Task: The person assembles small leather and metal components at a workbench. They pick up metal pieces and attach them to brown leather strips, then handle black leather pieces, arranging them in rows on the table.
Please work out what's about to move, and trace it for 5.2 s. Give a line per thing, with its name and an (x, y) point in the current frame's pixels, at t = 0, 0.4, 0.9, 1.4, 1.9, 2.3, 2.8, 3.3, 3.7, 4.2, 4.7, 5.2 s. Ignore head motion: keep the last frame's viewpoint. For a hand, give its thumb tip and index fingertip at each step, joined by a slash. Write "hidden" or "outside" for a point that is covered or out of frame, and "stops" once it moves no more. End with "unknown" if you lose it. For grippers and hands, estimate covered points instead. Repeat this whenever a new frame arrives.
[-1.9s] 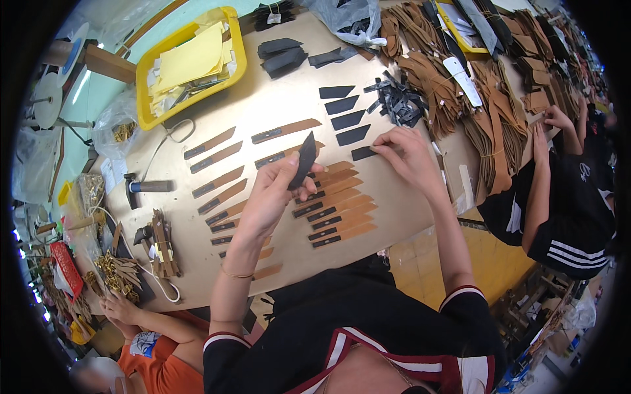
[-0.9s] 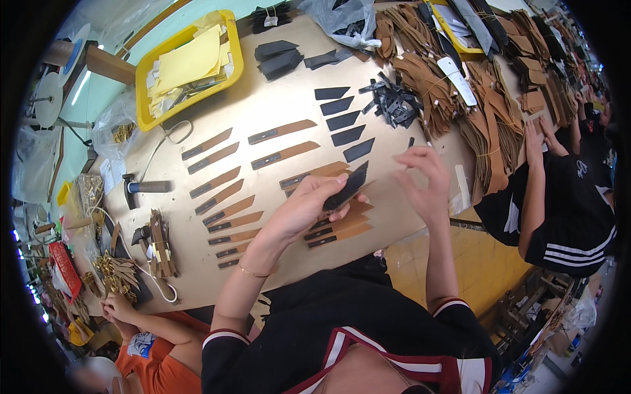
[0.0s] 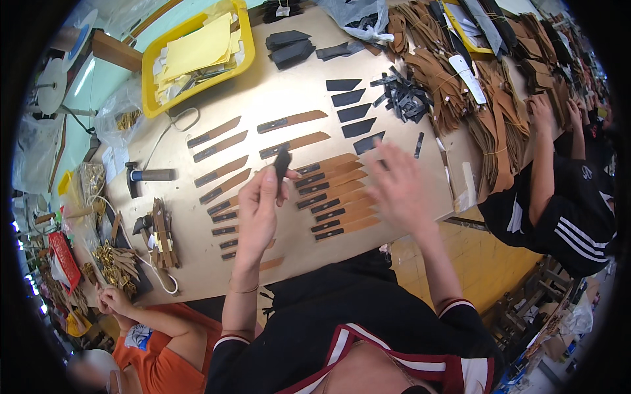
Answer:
stack of black leather pieces: (282, 167) (267, 181) (289, 175) (306, 176) (364, 201) (363, 196) (362, 190) (364, 200) (292, 170) (319, 174) (368, 188) (346, 178)
black leather piece: hidden hidden hidden hidden hidden (384, 208) (394, 185) stops
black leather piece: hidden hidden hidden hidden hidden hidden hidden (379, 198) (380, 150) (376, 159) stops
group of brown leather strips: (335, 196) (324, 198) (329, 197) (326, 201) (322, 192) stops
left hand: (271, 169)/(295, 175) (251, 182)/(277, 171) (272, 174)/(300, 165) (295, 170)/(321, 173) (367, 185)/(379, 211) (356, 180)/(371, 200) (357, 173)/(372, 199) (364, 181)/(379, 198) (287, 157)/(310, 158) (314, 159)/(336, 165) (366, 173)/(378, 192) (347, 165)/(362, 176)
right hand: (366, 190)/(369, 156) (321, 220)/(323, 178) (320, 215)/(329, 168) (329, 201)/(340, 160) (379, 201)/(379, 179) (392, 203)/(398, 198) (396, 186)/(404, 162) (389, 199)/(394, 190) (386, 146)/(388, 143) (380, 156)/(383, 150) (386, 190)/(387, 167) (410, 208)/(412, 204)

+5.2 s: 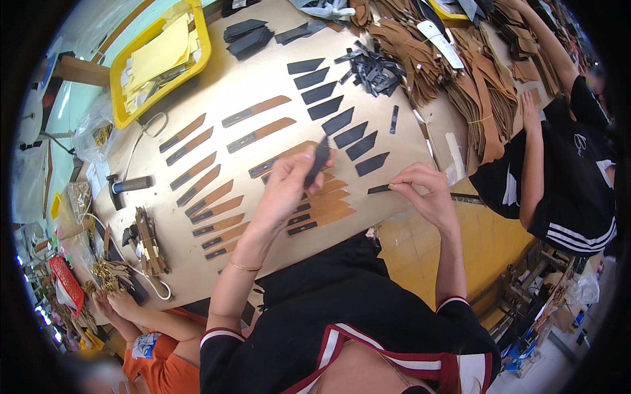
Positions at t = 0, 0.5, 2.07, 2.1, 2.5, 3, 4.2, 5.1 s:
stack of black leather pieces: (317, 163) (345, 185) (384, 196) (384, 196) (386, 205) (382, 201) (380, 208) (384, 211)
black leather piece: hidden hidden hidden hidden (393, 215) (383, 198) stops
left hand: (315, 148)/(335, 159) (343, 171)/(361, 182) (368, 225)/(367, 203) (367, 224)/(366, 203) (363, 222)/(363, 199) (341, 238)/(337, 214) (362, 222)/(369, 202) (271, 185)/(287, 173)
right hand: (392, 188)/(393, 183) (383, 182)/(388, 165) (393, 192)/(397, 187) (393, 192)/(398, 187) (403, 206)/(406, 201) (394, 202)/(397, 198) (389, 201)/(392, 196) (329, 90)/(332, 90)

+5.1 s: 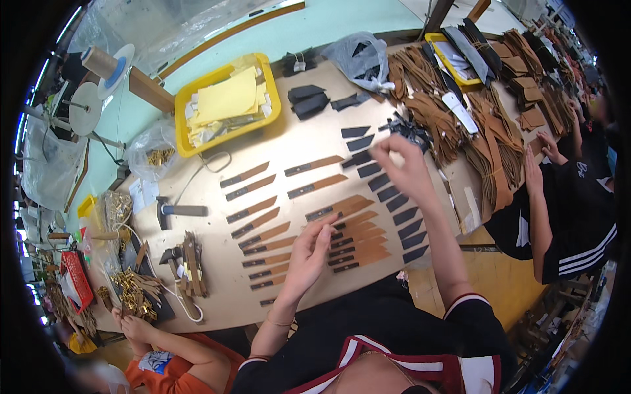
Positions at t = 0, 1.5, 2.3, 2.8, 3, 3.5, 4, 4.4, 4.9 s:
black leather piece: (358, 160) (346, 121) (346, 121) hidden hidden hidden hidden hidden hidden
brown leather strip: hidden hidden (399, 282) (408, 258) (407, 258) (406, 257) stops
left hand: (326, 227)/(337, 220) (323, 202)/(324, 192) (389, 284)/(391, 277) (393, 266)/(391, 261) (392, 265)/(390, 259) (393, 263)/(391, 259) (391, 263)/(390, 257) (392, 271)/(398, 259) (393, 272)/(397, 257)
right hand: (375, 154)/(377, 153) (453, 209)/(454, 203) (408, 283)/(409, 267) (416, 256)/(422, 237) (415, 255)/(422, 237) (415, 252)/(426, 239) (415, 251)/(426, 242) (419, 253)/(431, 239) (425, 248)/(437, 235)

